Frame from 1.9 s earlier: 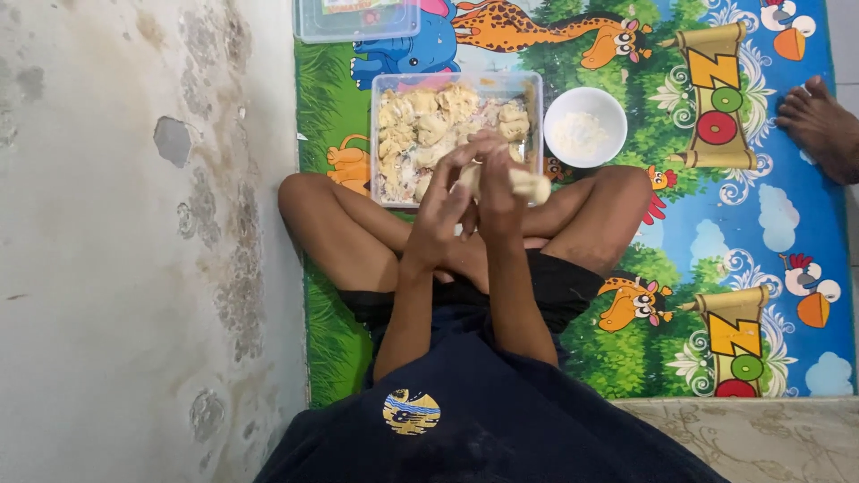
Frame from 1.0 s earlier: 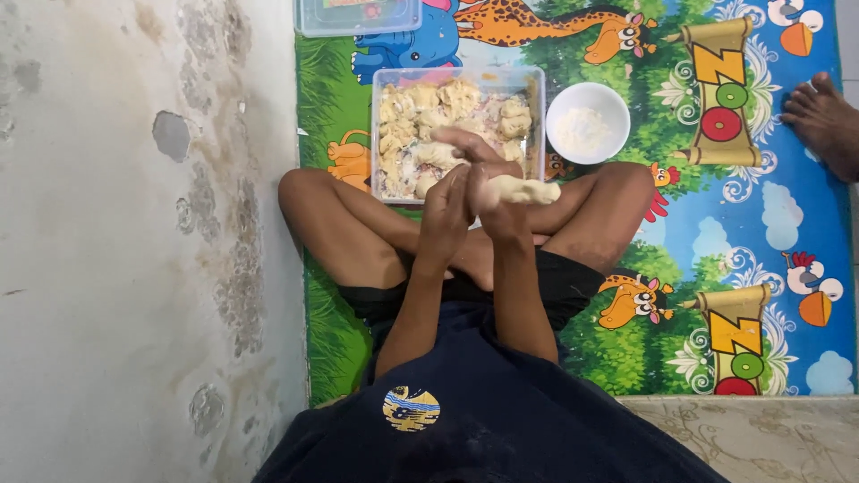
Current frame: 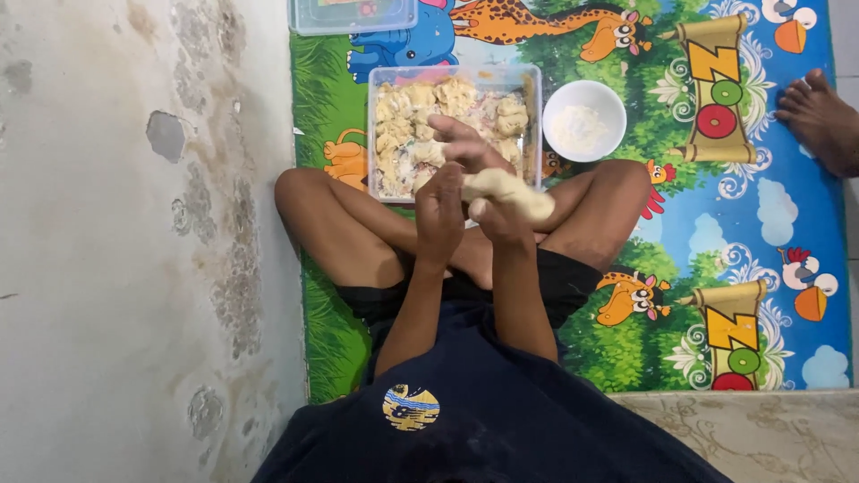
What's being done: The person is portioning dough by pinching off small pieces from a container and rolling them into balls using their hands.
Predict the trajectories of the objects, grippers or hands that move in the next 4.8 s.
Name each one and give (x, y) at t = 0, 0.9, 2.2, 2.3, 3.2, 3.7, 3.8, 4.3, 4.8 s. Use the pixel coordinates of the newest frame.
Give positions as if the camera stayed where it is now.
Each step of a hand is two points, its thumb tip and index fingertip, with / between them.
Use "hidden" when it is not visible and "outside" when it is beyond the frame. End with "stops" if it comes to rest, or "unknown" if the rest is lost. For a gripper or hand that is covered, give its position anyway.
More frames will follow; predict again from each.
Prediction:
piece of pale dough: (507, 189) (544, 168) (545, 167) (551, 165) (475, 152) (466, 134) (462, 133) (423, 140) (489, 175)
left hand: (453, 163)/(481, 190) (489, 203)/(493, 166) (469, 173)/(491, 203) (503, 186)/(503, 194) (436, 159)/(442, 163) (453, 156)/(450, 127) (450, 157)/(444, 131) (440, 164)/(436, 133) (464, 192)/(477, 195)
right hand: (472, 199)/(444, 176) (527, 131)/(487, 145) (527, 134)/(503, 136) (529, 131)/(541, 113) (485, 141)/(483, 92) (494, 133)/(483, 104) (491, 133)/(481, 100) (479, 172)/(460, 114) (476, 163)/(443, 194)

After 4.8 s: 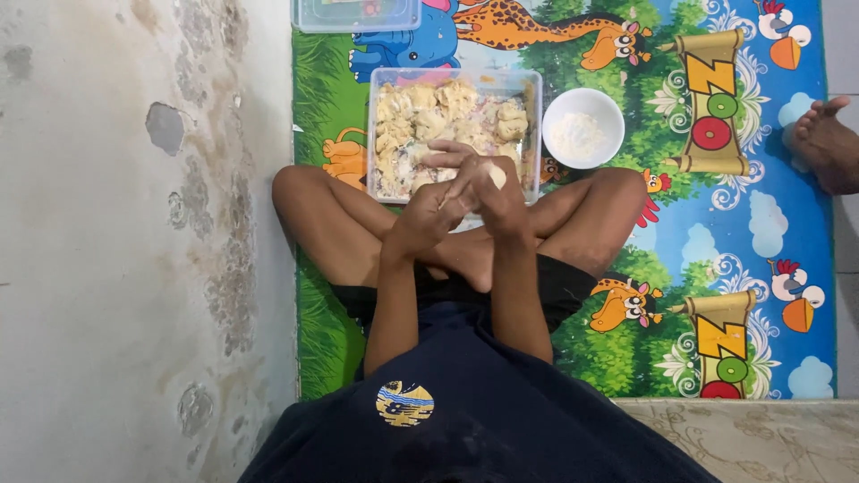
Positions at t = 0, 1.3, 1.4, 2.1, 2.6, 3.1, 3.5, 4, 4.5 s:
piece of pale dough: (491, 177) (507, 173) (487, 182) (493, 178) (509, 182) (503, 173) (504, 187) (489, 171) (505, 183)
left hand: (465, 194)/(478, 197) (471, 177)/(486, 193) (465, 179)/(486, 169) (470, 192)/(483, 158) (469, 202)/(479, 164) (456, 167)/(477, 203) (467, 180)/(489, 195) (463, 170)/(477, 195) (469, 181)/(480, 208)
right hand: (479, 166)/(444, 195) (504, 157)/(475, 192) (527, 139)/(486, 184) (524, 144)/(491, 179) (492, 169)/(457, 180) (478, 174)/(460, 152) (473, 186)/(452, 158) (490, 175)/(467, 156) (493, 196)/(475, 135)

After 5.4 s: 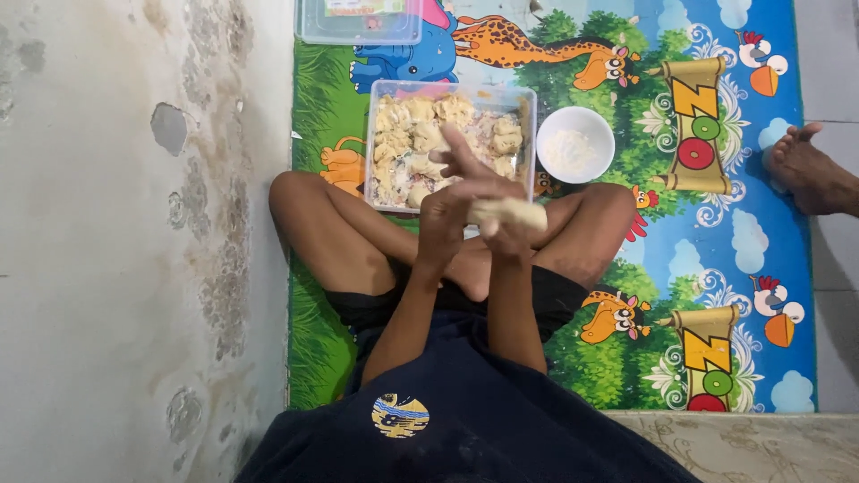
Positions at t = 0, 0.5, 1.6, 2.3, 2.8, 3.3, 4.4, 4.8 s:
piece of pale dough: (505, 213) (516, 208) (503, 186) (478, 196) (487, 205) (486, 195) (503, 187) (502, 182)
left hand: (461, 188)/(477, 208) (472, 199)/(476, 215) (466, 188)/(470, 190) (440, 169)/(451, 195) (462, 185)/(470, 211) (477, 197)/(470, 201) (461, 173)/(466, 206) (477, 190)/(473, 200)
right hand: (493, 226)/(465, 189) (498, 199)/(458, 193) (503, 164)/(493, 169) (587, 165)/(548, 166) (596, 176)/(558, 172) (603, 184)/(562, 204) (587, 170)/(541, 179) (595, 172)/(550, 176)

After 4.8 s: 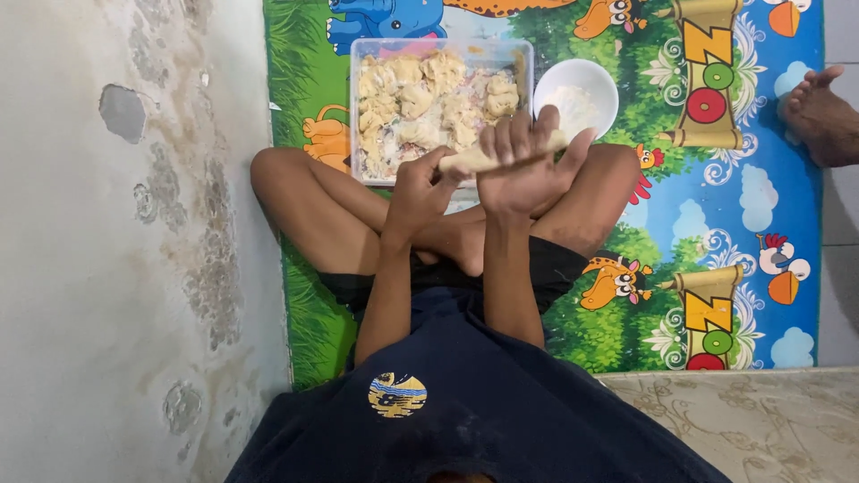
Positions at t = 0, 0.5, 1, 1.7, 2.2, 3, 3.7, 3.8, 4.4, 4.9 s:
piece of pale dough: (494, 157) (509, 144) (474, 148) (490, 168) (494, 185) (483, 184) (502, 171) (500, 162) (504, 160) (510, 153)
left hand: (466, 167)/(463, 177) (457, 160)/(457, 165) (455, 169)/(464, 191) (469, 170)/(475, 152) (484, 200)/(461, 216) (459, 158)/(485, 163) (478, 173)/(486, 160) (465, 160)/(476, 167) (461, 158)/(478, 174) (464, 161)/(475, 176)
right hand: (596, 142)/(546, 149) (605, 147)/(539, 146) (472, 131)/(494, 90) (565, 134)/(548, 142) (582, 130)/(559, 142) (569, 153)/(543, 152) (605, 146)/(567, 152) (596, 148)/(551, 147) (601, 141)/(561, 133) (596, 149)/(548, 133)

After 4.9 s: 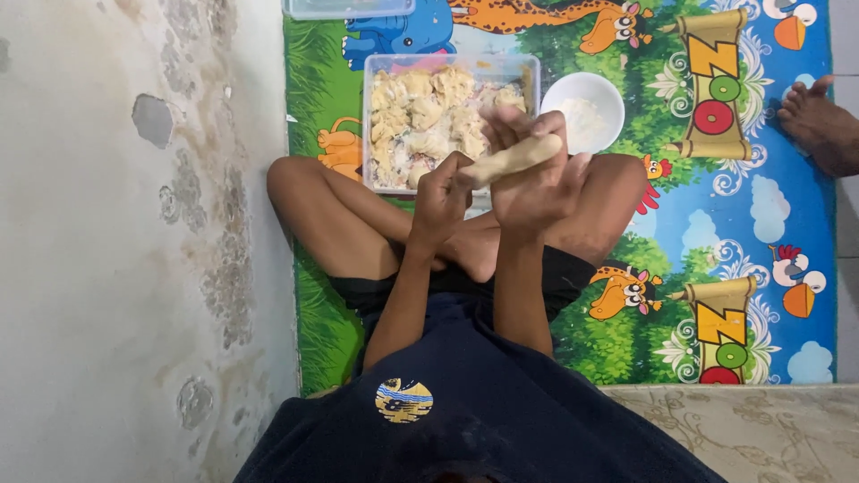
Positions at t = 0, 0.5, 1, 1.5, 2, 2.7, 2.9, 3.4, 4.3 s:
piece of pale dough: (513, 160) (519, 165) (509, 188) (498, 192) (507, 185) (513, 176) (514, 184) (497, 182) (500, 161)
left hand: (468, 168)/(479, 183) (476, 177)/(477, 179) (478, 185)/(487, 196) (476, 184)/(479, 182) (491, 187)/(489, 159) (468, 172)/(484, 153) (466, 167)/(484, 144) (470, 173)/(476, 193) (479, 180)/(476, 159)
right hand: (596, 155)/(549, 140) (605, 173)/(566, 135) (612, 157)/(566, 159) (596, 156)/(553, 165) (598, 154)/(563, 172) (605, 186)/(557, 160) (597, 171)/(552, 175) (606, 154)/(569, 165) (574, 140)/(542, 129)

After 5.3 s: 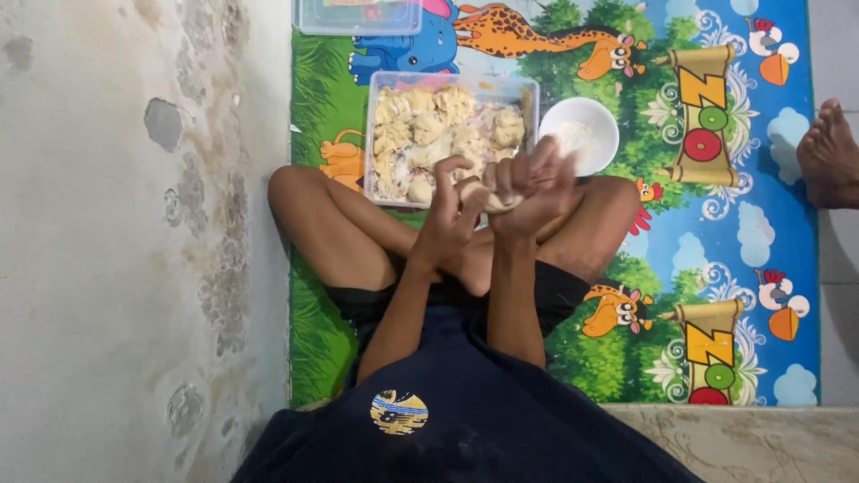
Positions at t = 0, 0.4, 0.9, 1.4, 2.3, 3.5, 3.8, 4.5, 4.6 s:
piece of pale dough: (491, 199) (491, 188) (496, 192) (485, 200) (507, 193) (507, 172) (495, 192) (511, 179) (513, 167)
left hand: (480, 190)/(475, 166) (483, 191)/(487, 181) (478, 185)/(489, 172) (454, 172)/(478, 188) (522, 216)/(513, 172) (481, 177)/(491, 186) (499, 202)/(490, 152) (494, 196)/(492, 181) (474, 175)/(481, 203)
right hand: (583, 166)/(542, 174) (563, 175)/(515, 149) (589, 165)/(560, 160) (585, 181)/(543, 178) (608, 162)/(575, 170) (598, 154)/(555, 138) (616, 169)/(598, 139) (592, 153)/(577, 141) (578, 148)/(554, 130)

